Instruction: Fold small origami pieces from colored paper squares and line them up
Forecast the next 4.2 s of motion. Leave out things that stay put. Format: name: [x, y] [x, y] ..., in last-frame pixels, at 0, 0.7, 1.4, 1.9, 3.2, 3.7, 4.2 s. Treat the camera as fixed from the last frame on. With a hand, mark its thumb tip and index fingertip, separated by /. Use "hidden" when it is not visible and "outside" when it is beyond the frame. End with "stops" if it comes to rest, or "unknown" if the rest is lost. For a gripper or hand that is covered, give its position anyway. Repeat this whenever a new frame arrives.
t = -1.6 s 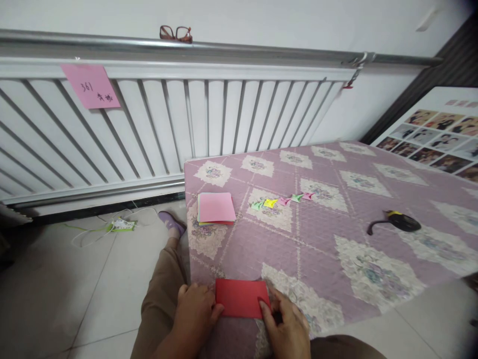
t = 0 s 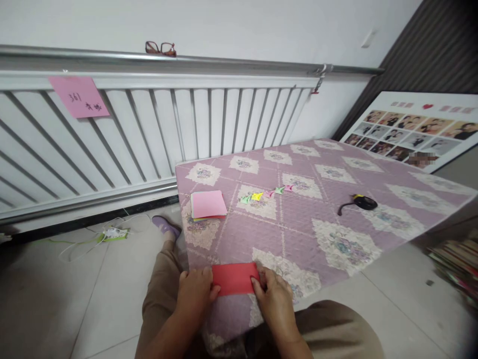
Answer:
red paper square: [235, 278] [238, 278] [237, 279] [237, 280] [233, 277] [233, 296] [234, 292]
left hand: [215, 283]/[211, 281] [230, 298]/[240, 293] unknown

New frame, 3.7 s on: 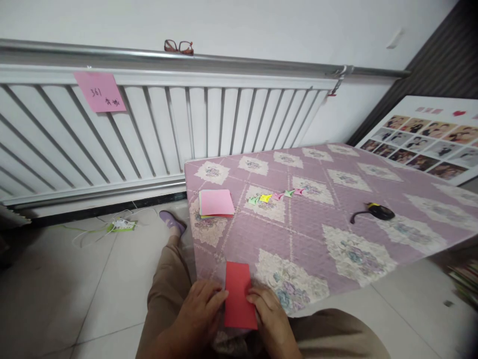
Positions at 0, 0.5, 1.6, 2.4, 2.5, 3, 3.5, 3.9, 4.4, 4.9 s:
red paper square: [239, 295] [239, 291] [239, 282] stops
left hand: [216, 307]/[229, 295] [226, 296]/[231, 297] [228, 284]/[224, 291] [231, 284]/[226, 290] [230, 284]/[225, 290] [228, 283]/[224, 290] [228, 284]/[224, 285] [241, 298]/[245, 295] [238, 299]/[241, 296] [225, 303]/[231, 296]
right hand: [255, 300]/[245, 299] [257, 300]/[247, 296] [250, 288]/[251, 294] [250, 286]/[252, 297] [250, 287]/[253, 296] [251, 286]/[255, 296] [251, 284]/[255, 296] [257, 285]/[254, 287] [250, 305]/[243, 292] [250, 310]/[244, 298]

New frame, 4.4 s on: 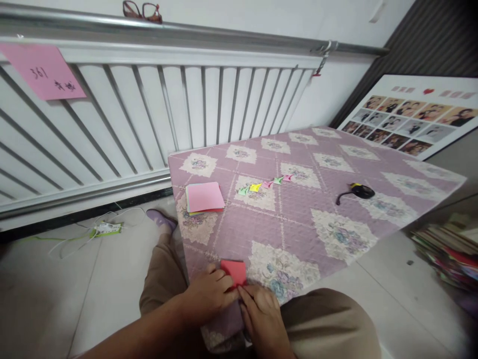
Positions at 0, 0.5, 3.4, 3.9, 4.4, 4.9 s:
red paper square: [235, 274] [234, 276] [236, 277] [241, 270] [246, 262] [236, 280]
left hand: [232, 296]/[236, 292] [219, 302]/[226, 293] unknown
right hand: [246, 301]/[237, 288] [246, 305]/[239, 294] [242, 289]/[242, 275] unknown

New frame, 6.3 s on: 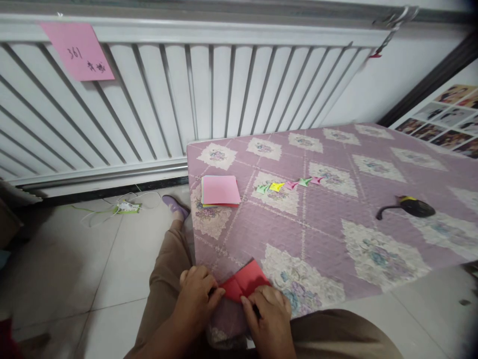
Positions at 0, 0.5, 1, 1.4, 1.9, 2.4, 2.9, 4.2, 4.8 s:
left hand: [219, 287]/[216, 292] [219, 286]/[215, 290] [219, 283]/[213, 288] [220, 282]/[214, 288] [221, 286]/[219, 287] [229, 303]/[237, 301] [213, 308]/[222, 297] unknown
right hand: [246, 293]/[249, 307] [245, 291]/[249, 307] [245, 292]/[250, 306] [245, 291]/[249, 306] [244, 292]/[249, 306] [250, 309]/[241, 300] [251, 323]/[238, 308] unknown

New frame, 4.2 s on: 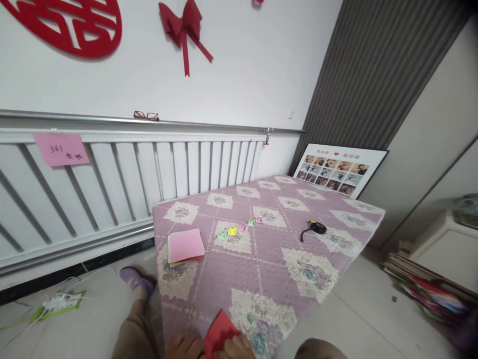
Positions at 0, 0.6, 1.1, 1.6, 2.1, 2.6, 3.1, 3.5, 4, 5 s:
red paper square: hidden [209, 333] [216, 332] [217, 330] [219, 324] [219, 325] [220, 325] [220, 325] [220, 325] [221, 318]

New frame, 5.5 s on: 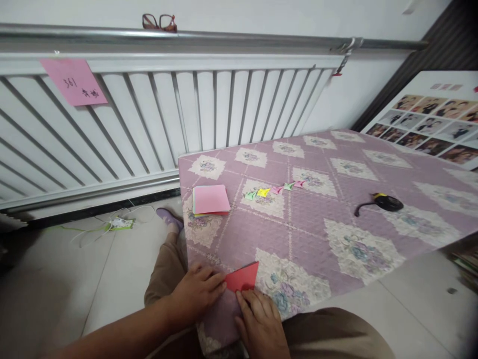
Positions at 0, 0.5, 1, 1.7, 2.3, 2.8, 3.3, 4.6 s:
red paper square: [243, 278] [242, 282] [242, 282] [241, 281] [242, 289] [249, 269] [252, 273] [245, 273]
left hand: [218, 294]/[226, 286] [215, 292]/[221, 284] [219, 290]/[222, 288] [245, 308]/[249, 295] [230, 301]/[233, 283] [251, 279]/[256, 275] [239, 271]/[246, 268] [230, 277]/[229, 281]
right hand: [242, 311]/[237, 294] [256, 317]/[246, 302] [258, 318]/[248, 304] [249, 275]/[245, 262] [246, 279]/[249, 276] [261, 271]/[268, 274] [263, 268]/[258, 273] [249, 273]/[253, 280]

